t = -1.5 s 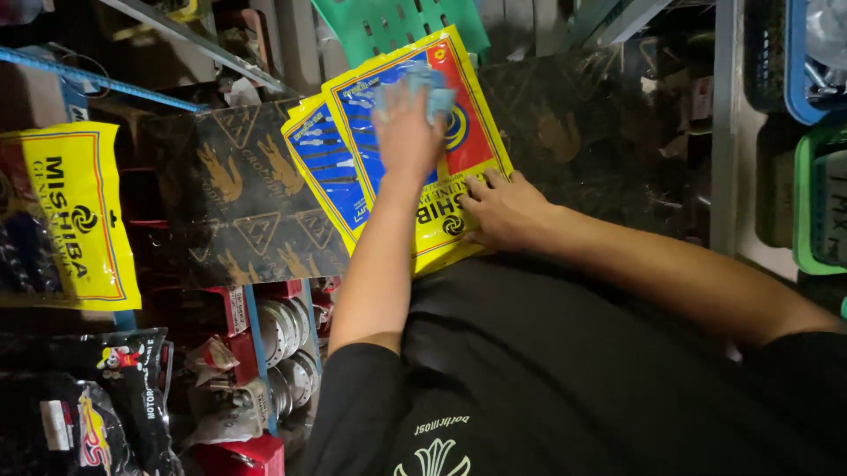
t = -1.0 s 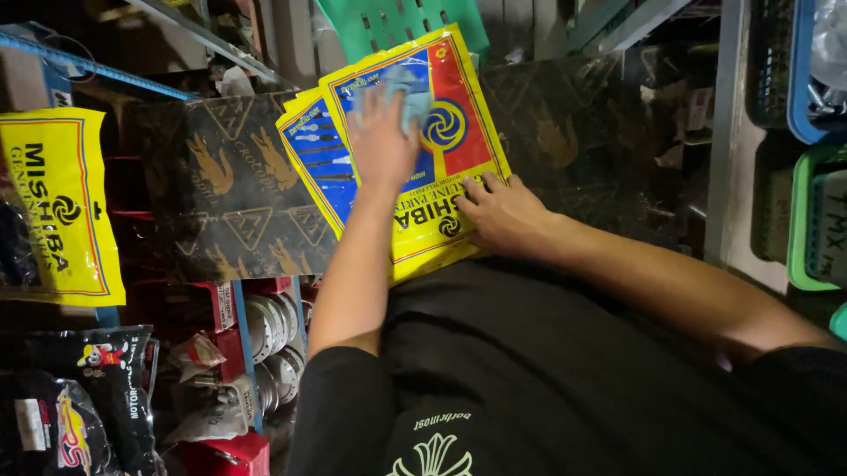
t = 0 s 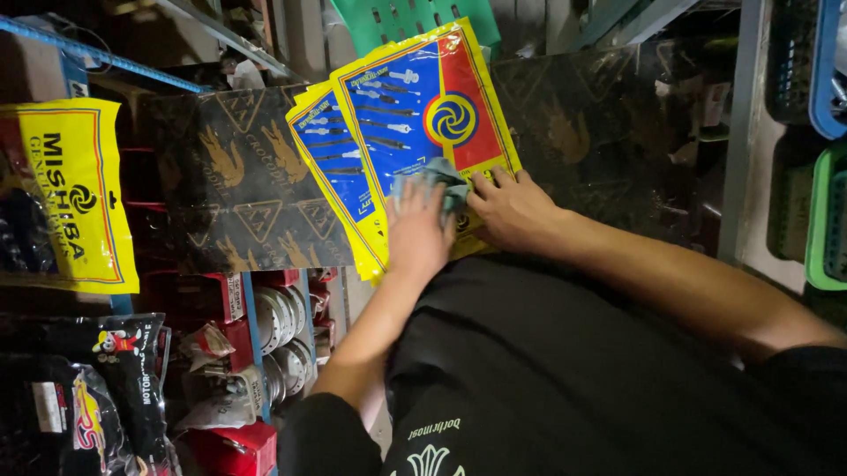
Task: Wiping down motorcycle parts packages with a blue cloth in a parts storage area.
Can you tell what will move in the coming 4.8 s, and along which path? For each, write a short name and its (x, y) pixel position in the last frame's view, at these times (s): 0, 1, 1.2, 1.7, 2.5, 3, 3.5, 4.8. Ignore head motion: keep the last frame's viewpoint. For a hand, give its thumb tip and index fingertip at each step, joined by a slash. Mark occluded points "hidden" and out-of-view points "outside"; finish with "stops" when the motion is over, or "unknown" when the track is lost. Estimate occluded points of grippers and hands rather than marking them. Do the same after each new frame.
light blue cloth: (437, 182) (416, 141) (470, 149) (385, 115) (457, 115) (392, 141) (470, 131) (394, 124)
left hand: (455, 218)/(445, 186) (430, 169)/(421, 137) (474, 182)/(475, 148) (401, 143)/(388, 115) (466, 143)/(464, 109) (410, 163)/(394, 137) (473, 159)/(474, 128) (413, 149)/(397, 121)
right hand: (481, 227)/(471, 191) (480, 232)/(469, 204) (476, 248)/(471, 222) (492, 207)/(494, 174) (481, 236)/(475, 204) (484, 230)/(491, 212) (484, 227)/(475, 201) (490, 218)/(495, 194)

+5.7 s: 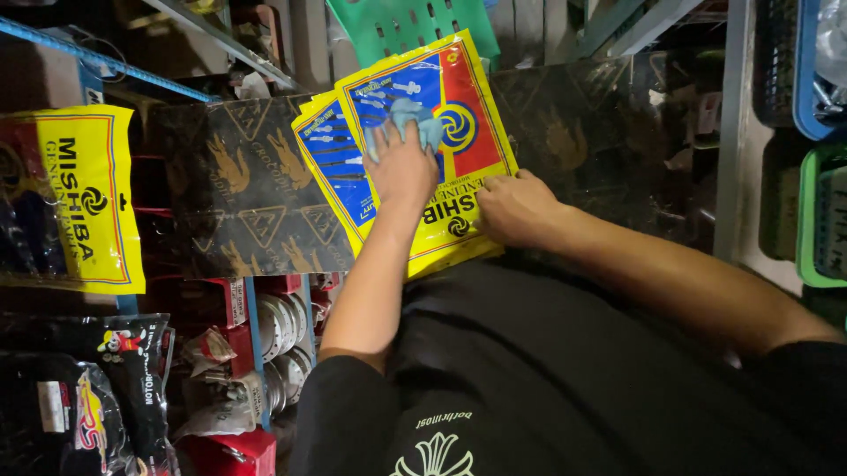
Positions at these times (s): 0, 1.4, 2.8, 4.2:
light blue cloth: (409, 127) (459, 131) (432, 129) (441, 101)
left hand: (429, 149)/(413, 122) (471, 163)/(462, 138) (446, 136)/(450, 109) (447, 130)/(444, 95)
right hand: (481, 224)/(488, 202) (479, 243)/(473, 223) (483, 229)/(467, 199) (482, 220)/(473, 186)

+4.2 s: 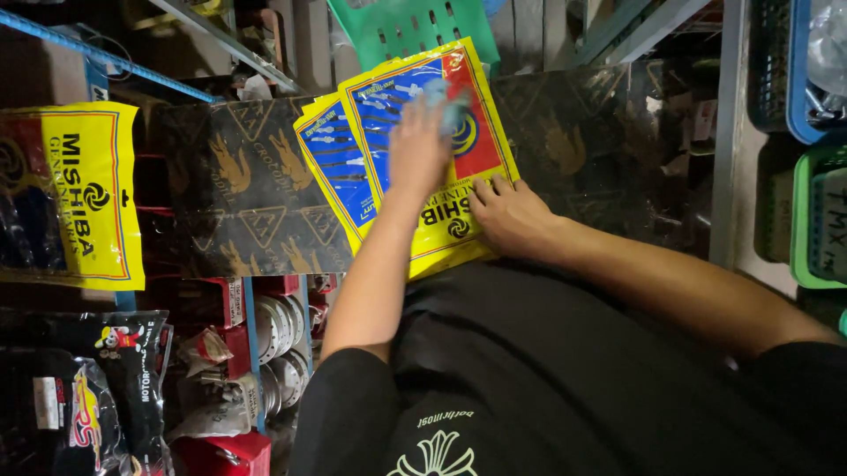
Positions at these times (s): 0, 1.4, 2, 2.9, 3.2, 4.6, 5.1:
light blue cloth: (441, 106) (425, 104) (401, 105) (423, 157) (418, 113) (422, 116) (415, 112)
left hand: (446, 135)/(444, 100) (445, 134)/(429, 103) (418, 136)/(399, 107) (434, 188)/(418, 151) (435, 142)/(414, 111) stops

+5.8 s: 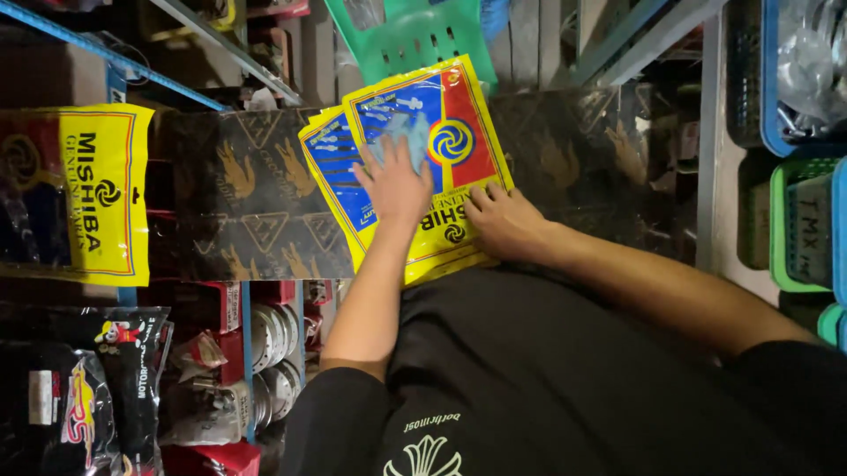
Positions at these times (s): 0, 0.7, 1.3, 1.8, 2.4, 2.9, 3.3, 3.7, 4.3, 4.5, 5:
light blue cloth: (404, 139) (440, 149) (453, 136) (455, 137) (454, 138) (452, 137) (388, 116) (470, 111) (377, 115) (400, 164) (442, 174)
left hand: (425, 166)/(403, 140) (456, 181)/(437, 148) (471, 168)/(448, 132) (470, 168)/(448, 132) (470, 169)/(448, 133) (466, 167)/(446, 133) (412, 139)/(382, 118) (481, 143)/(462, 108) (398, 140)/(369, 117) (419, 195)/(396, 167) (456, 202)/(440, 169)

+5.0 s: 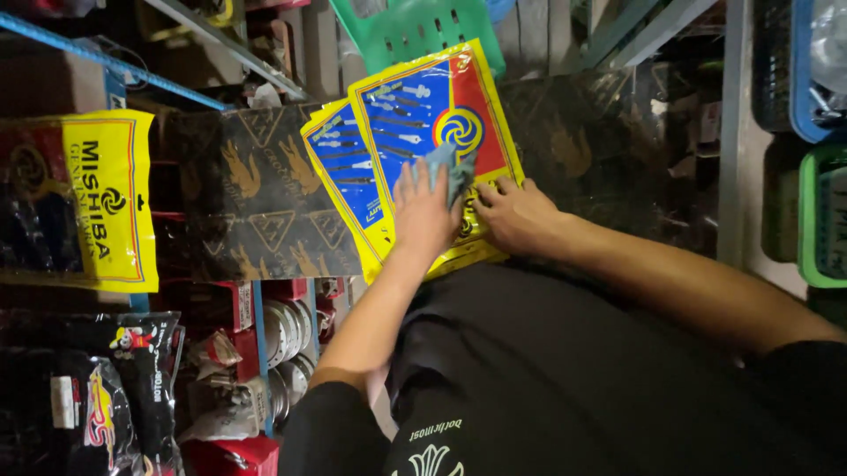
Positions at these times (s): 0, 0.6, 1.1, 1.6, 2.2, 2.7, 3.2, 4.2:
light blue cloth: (446, 171) (428, 92) (384, 135) (422, 208) (452, 166) (451, 117) (367, 157) (360, 205)
yellow Mishiba parts package: (438, 153) (438, 153) (438, 153) (438, 153) (457, 145) (461, 146) (449, 151) (486, 135)
left hand: (461, 199)/(444, 165) (444, 113)/(426, 86) (409, 155)/(376, 135) (466, 233)/(414, 210) (483, 188)/(451, 161) (469, 137)/(447, 115) (382, 173)/(362, 158) (441, 208)/(421, 197)
right hand: (490, 223)/(477, 200) (493, 223)/(479, 206) (492, 224)/(481, 198) (490, 229)/(481, 200) (495, 222)/(486, 203) (497, 225)/(487, 201) (502, 212)/(488, 199) (555, 130)/(544, 114)

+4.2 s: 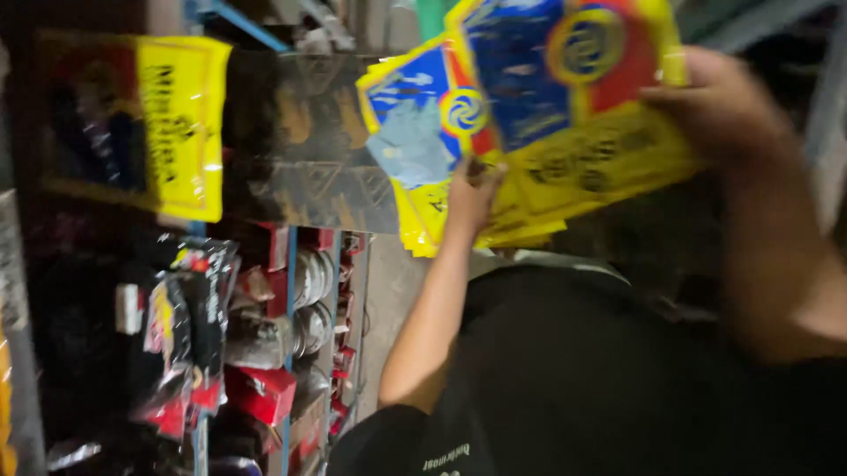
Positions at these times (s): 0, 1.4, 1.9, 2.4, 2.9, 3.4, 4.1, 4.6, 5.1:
light blue cloth: (412, 143) (412, 143) (412, 143) (502, 204) (475, 183) (460, 169) (421, 138) (396, 110) (480, 144)
yellow Mishiba parts package: (569, 99) (88, 133) (102, 111) stops
yellow Mishiba parts package: (443, 139) (443, 139) (443, 139) (443, 139) (439, 137) (429, 142) (429, 142) (429, 142) (470, 150)
left hand: (501, 172)/(481, 158) (169, 238)/(159, 222) (240, 211)/(218, 194) (490, 246)/(481, 186) (465, 206)/(457, 146) (461, 190)/(453, 149) (439, 144)/(425, 128) (422, 124)/(406, 106) (473, 167)/(476, 135)
right hand: (650, 103)/(641, 84) (195, 72)/(185, 44) (219, 55)/(216, 43) (498, 176)/(494, 171) (514, 174)/(527, 151) (514, 185)/(514, 181) (508, 221)/(490, 190) (490, 227)/(481, 200) (502, 226)/(494, 196)

